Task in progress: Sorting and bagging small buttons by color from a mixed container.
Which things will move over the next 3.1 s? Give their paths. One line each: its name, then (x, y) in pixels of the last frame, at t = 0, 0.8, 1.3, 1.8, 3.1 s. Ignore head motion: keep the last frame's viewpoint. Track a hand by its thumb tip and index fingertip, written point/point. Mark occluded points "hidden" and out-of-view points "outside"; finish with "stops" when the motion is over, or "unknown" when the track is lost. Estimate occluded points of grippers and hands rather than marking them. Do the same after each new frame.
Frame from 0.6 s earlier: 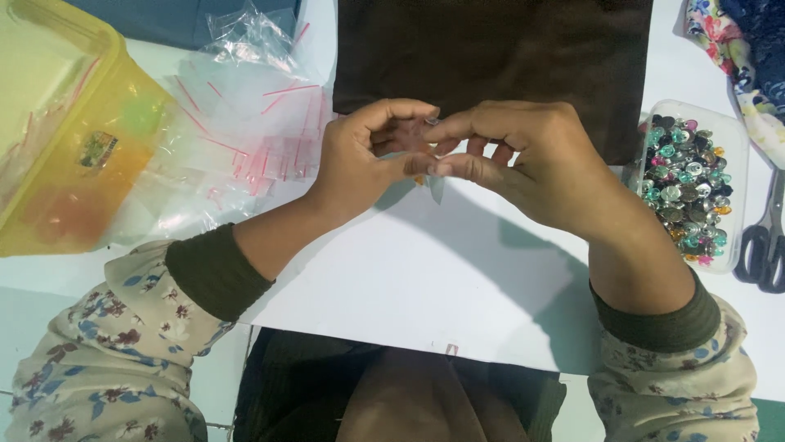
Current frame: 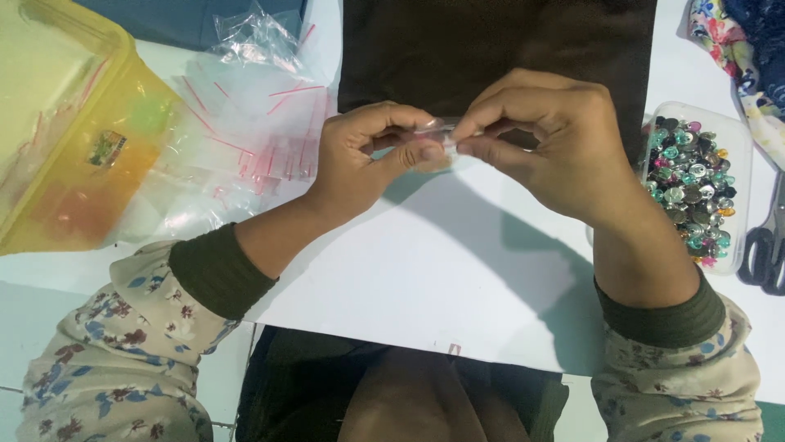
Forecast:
small clear zip bag of orange buttons: (433, 145) (365, 195) (86, 263) (18, 108) hidden
left hand: (437, 153)/(431, 127) (369, 192)/(360, 173) outside/(15, 239) outside (1, 94)/(14, 92)
right hand: (454, 143)/(461, 136) (377, 154)/(376, 143) (113, 253)/(113, 221) (11, 104)/(6, 79) outside/(8, 91)

